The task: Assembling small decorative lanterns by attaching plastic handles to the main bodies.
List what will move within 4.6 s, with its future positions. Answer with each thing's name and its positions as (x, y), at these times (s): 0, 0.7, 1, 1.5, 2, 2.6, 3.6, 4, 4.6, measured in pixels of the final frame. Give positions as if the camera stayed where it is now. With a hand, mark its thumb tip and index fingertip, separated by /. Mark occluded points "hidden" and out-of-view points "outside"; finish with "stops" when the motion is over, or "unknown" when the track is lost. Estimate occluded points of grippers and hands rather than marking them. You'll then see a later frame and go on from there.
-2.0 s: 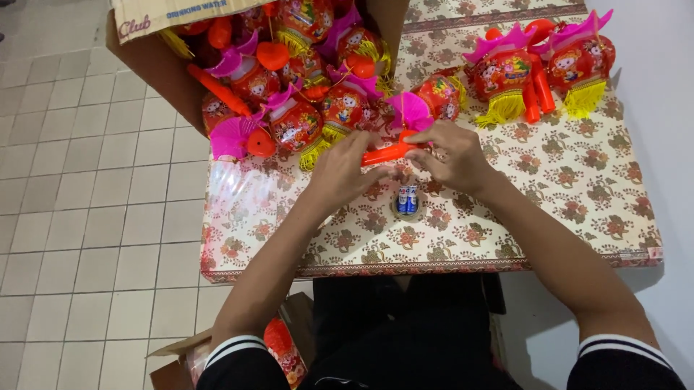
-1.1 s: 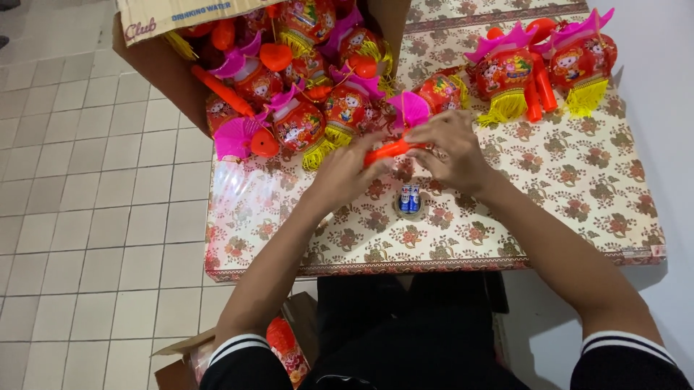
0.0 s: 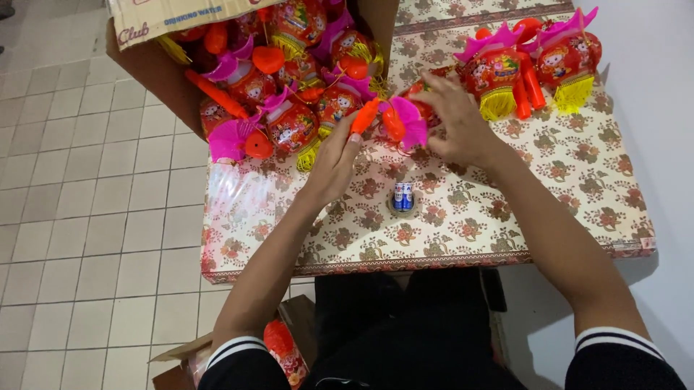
red lantern with pink top and yellow tassel: (425, 110) (412, 107) (420, 101) (451, 79) (467, 68) (472, 69) stops
orange plastic lantern handle: (363, 119) (342, 115) (363, 116) (421, 98) (444, 88) stops
red lantern with pink top and yellow tassel: (339, 103) (339, 103) (339, 103) (339, 103) (339, 103) (339, 103) (339, 108) (327, 116) (292, 152)
left hand: (357, 133)/(364, 111) (342, 123)/(347, 99) (374, 130)/(366, 106) (443, 96)/(421, 56) (455, 88)/(457, 52) (450, 94)/(451, 91) (346, 114)/(326, 95) (303, 98)/(327, 102) (293, 170)/(293, 124)
right hand: (422, 138)/(411, 94) (416, 131)/(431, 91) (416, 115)/(444, 78) (443, 91)/(469, 67) (476, 85)/(479, 61) (477, 81)/(491, 56) (408, 129)/(407, 123) (384, 144)/(407, 89) (436, 145)/(429, 119)

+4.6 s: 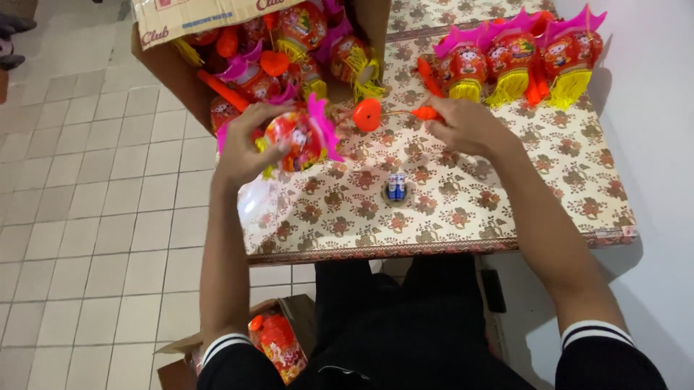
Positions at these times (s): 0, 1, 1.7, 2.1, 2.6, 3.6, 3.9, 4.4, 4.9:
red lantern with pink top and yellow tassel: (295, 141) (273, 172) stops
orange plastic lantern handle: (434, 114) (399, 138) (401, 135) (399, 137) (396, 141) (397, 137) (396, 135) (396, 138) (407, 125)
left hand: (294, 152)/(295, 112) (271, 177)/(267, 160) (383, 148)/(382, 135) (386, 148)/(387, 132) (386, 151)/(388, 136) (385, 145)/(386, 134) (383, 143)/(382, 136) (382, 144)/(379, 146) (385, 144)/(387, 119)
right hand: (427, 133)/(421, 110) (396, 141)/(391, 134) (400, 142)/(399, 127) (393, 143)/(396, 129) (392, 154)/(392, 129) (391, 149)/(397, 129) (392, 143)/(394, 131) (389, 148)/(386, 129) (398, 135)/(399, 117)

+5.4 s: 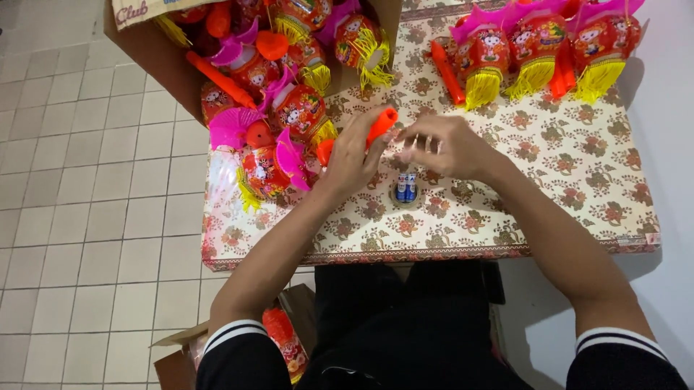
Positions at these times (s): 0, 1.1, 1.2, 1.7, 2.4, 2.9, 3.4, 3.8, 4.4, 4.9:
orange plastic lantern handle: (380, 126) (390, 135) (390, 134) (392, 137) (395, 138) (402, 131) (435, 114) (415, 130) (404, 140) (407, 142)
pair of blue and white batteries: (406, 187) (421, 129) (422, 128) (416, 137) (422, 131) hidden hidden hidden hidden hidden
left hand: (392, 135)/(393, 108) (395, 145)/(397, 126) (393, 145)/(397, 124) (396, 144)/(400, 125) (399, 146)/(402, 126) (404, 151)/(399, 125) (382, 151)/(380, 136) (391, 137)/(391, 123) (392, 149)/(393, 135) (393, 151)/(394, 137)
right hand: (398, 154)/(399, 143) (425, 122)/(430, 114) (426, 119)/(431, 111) (408, 136)/(410, 125) (421, 129)/(435, 124) (403, 137)/(401, 116) (428, 102)/(422, 95) (404, 139)/(405, 119) (402, 148)/(404, 135) (405, 147)/(402, 137)

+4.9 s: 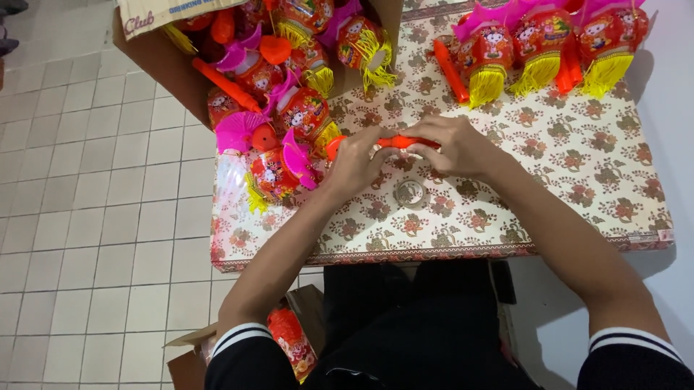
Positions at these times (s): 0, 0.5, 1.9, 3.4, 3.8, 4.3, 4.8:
orange plastic lantern handle: (409, 142) (398, 137) (415, 143) (417, 137) (417, 131) (416, 130) (404, 134)
right hand: (407, 147)/(404, 138) (404, 144)/(404, 136) (409, 154)/(408, 137) (417, 148)/(417, 130) (414, 143)/(416, 125) (411, 141)/(414, 123) (409, 133)/(415, 137)

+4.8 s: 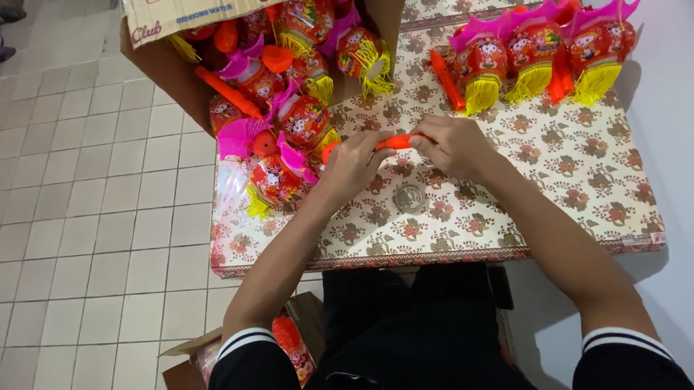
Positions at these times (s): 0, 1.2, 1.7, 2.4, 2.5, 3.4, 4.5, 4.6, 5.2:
red lantern with pink top and yellow tassel: (275, 179) (275, 179) (275, 179) (292, 179) (288, 181) (343, 136) (273, 178) stops
orange plastic lantern handle: (403, 141) (411, 159) (401, 141) (400, 133) (401, 132) (446, 96) (394, 140) stops
left hand: (394, 152)/(392, 137) (403, 172)/(399, 156) (306, 121)/(304, 116) (297, 166)/(301, 170) (331, 160)/(326, 157) (334, 148)/(317, 118) (293, 167)/(300, 144) (362, 160)/(366, 147) (385, 155)/(379, 141)
right hand: (409, 139)/(414, 143) (412, 145)/(429, 176) (411, 143)/(398, 149) (411, 135)/(405, 143) (409, 135)/(410, 149) (454, 97)/(434, 117) (409, 140)/(419, 153) (410, 139)/(422, 154) (397, 148)/(392, 130)

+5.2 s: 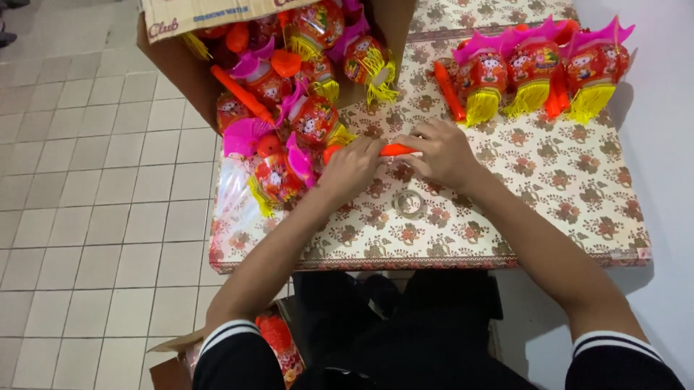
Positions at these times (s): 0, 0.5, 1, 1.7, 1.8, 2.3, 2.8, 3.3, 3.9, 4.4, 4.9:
orange plastic lantern handle: (399, 149) (384, 147) (387, 142) (385, 148) (384, 147) (390, 148) (391, 151) stops
right hand: (399, 155)/(395, 137) (389, 144)/(396, 142) (391, 146)/(392, 135) (390, 155)/(387, 142) (391, 157)/(388, 142) (391, 156)/(392, 143) (396, 160)/(394, 150) (397, 166)/(403, 153) (395, 164)/(400, 153) (391, 160)/(390, 147) (389, 162)/(390, 148)

